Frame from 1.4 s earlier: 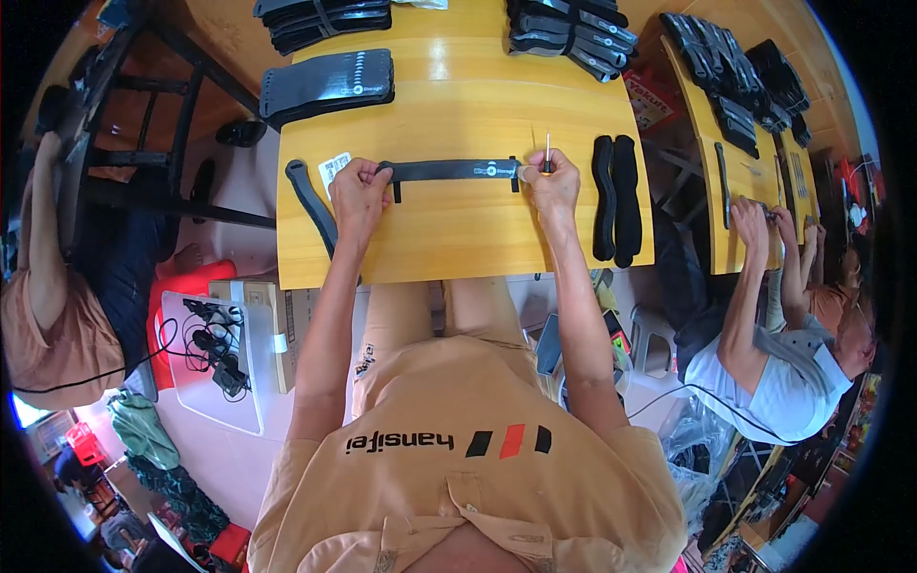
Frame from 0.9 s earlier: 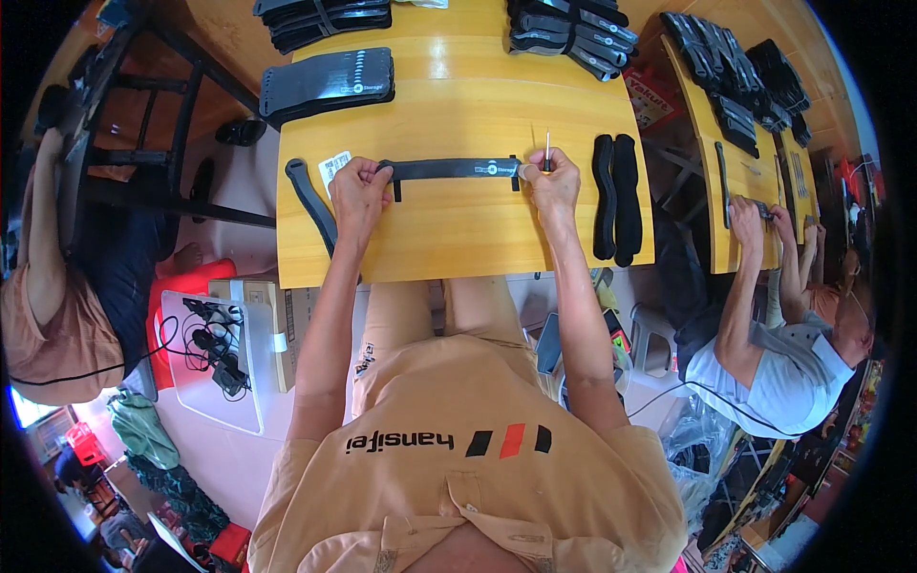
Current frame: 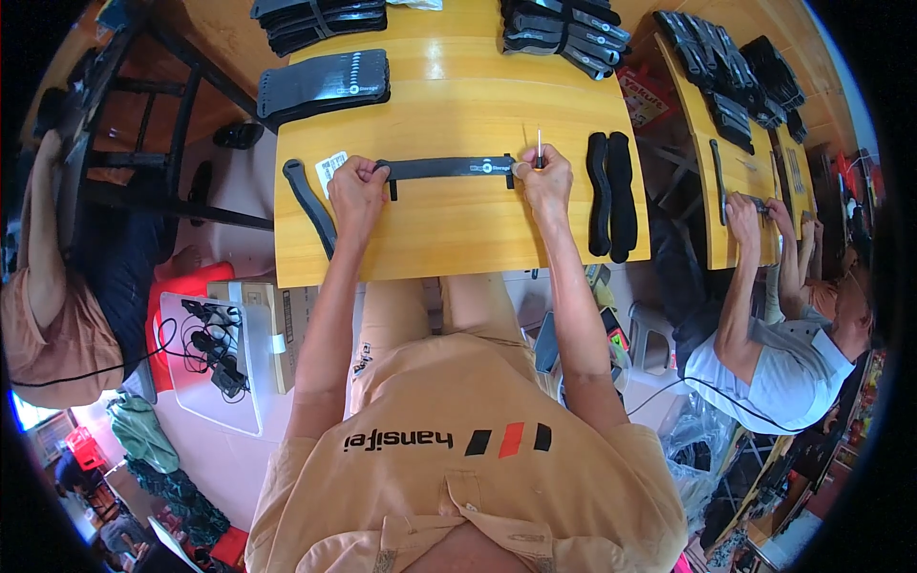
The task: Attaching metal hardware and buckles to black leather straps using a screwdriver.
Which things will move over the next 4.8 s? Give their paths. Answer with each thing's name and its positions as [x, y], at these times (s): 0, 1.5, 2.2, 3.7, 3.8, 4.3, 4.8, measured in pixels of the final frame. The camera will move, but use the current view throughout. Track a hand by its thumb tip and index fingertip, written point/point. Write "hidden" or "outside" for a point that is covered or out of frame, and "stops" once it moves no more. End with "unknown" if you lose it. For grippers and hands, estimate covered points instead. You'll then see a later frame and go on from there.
bunch of black straps: [318, 215] [318, 215] [313, 215] [341, 201] [343, 198] [353, 181] [359, 182]
orange-handled screwdriver: [539, 159] hidden [515, 237] [466, 296] [468, 294] [484, 291] [484, 298]
left hand: [386, 169]/[377, 173] [464, 207]/[455, 160] [344, 231]/[307, 225] [404, 246]/[407, 233] [409, 243]/[409, 233] [427, 241]/[421, 228] [430, 241]/[423, 230]
right hand: [520, 166]/[526, 162] [496, 195]/[499, 168] [527, 231]/[525, 215] [474, 304]/[449, 255] [478, 304]/[450, 254] [490, 299]/[460, 250] [486, 301]/[460, 252]

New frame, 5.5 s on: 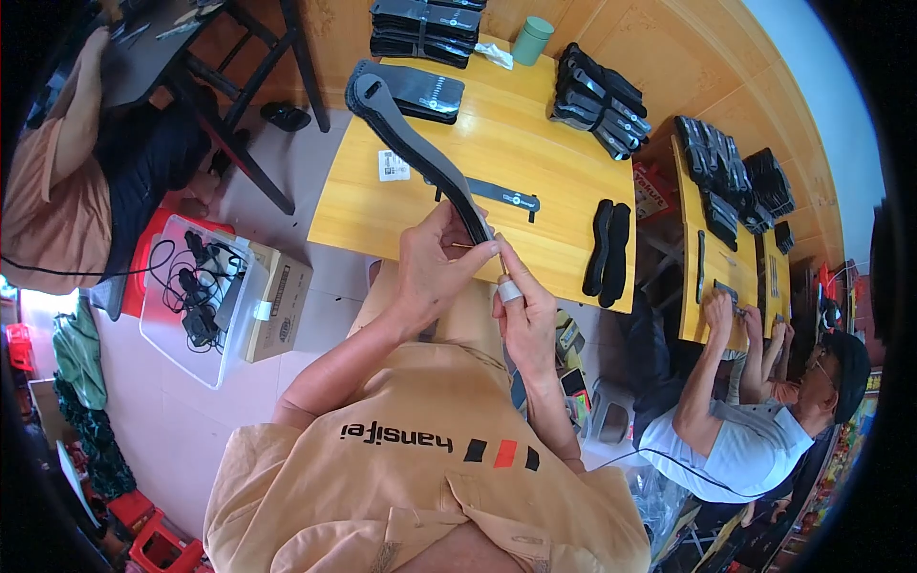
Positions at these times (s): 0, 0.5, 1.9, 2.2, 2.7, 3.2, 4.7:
bunch of black straps: [433, 162] [446, 171] [449, 165] [442, 166] [457, 163] [463, 198] [503, 223]
orange-handled screwdriver: [506, 281] [513, 311] [504, 297] [503, 295] [506, 296] [535, 262] hidden
left hand: [495, 243]/[480, 217] [489, 240]/[482, 220] [492, 253]/[482, 231] [481, 248]/[473, 223] [485, 261]/[481, 219] [487, 280]/[492, 240] [490, 291]/[501, 269]
right hand: [505, 281]/[502, 242] [505, 289]/[496, 252] [499, 292]/[491, 259] [499, 284]/[490, 252] [502, 285]/[488, 255] [531, 267]/[523, 236] [499, 302]/[498, 306]

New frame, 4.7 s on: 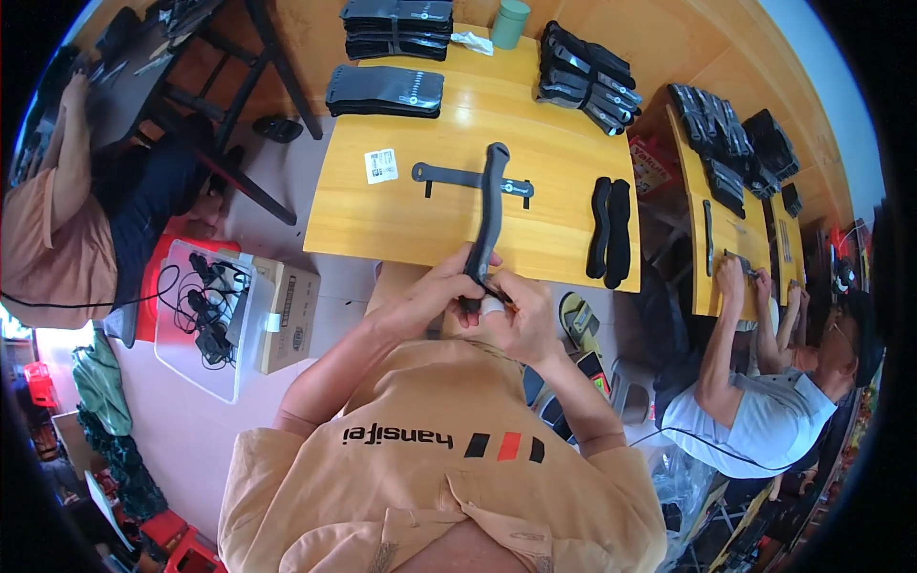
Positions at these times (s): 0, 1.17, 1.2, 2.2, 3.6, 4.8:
bunch of black straps: [491, 215] [353, 232] [351, 220] [368, 180] stops
orange-handled screwdriver: hidden [712, 261] [703, 262] [535, 298] [552, 203] [553, 203]
black strap with white logo: hidden [727, 199] [761, 257] [440, 269] [471, 190] [471, 189]
left hand: [485, 285]/[497, 261] [345, 293]/[361, 298] [345, 280]/[361, 283] [446, 256]/[461, 255] [416, 178]/[414, 179] [414, 176]/[411, 176]
right hand: [496, 296]/[495, 300] [757, 210]/[749, 233] [739, 205]/[733, 227] [514, 294]/[510, 278] [533, 204]/[532, 203] [536, 203]/[540, 195]

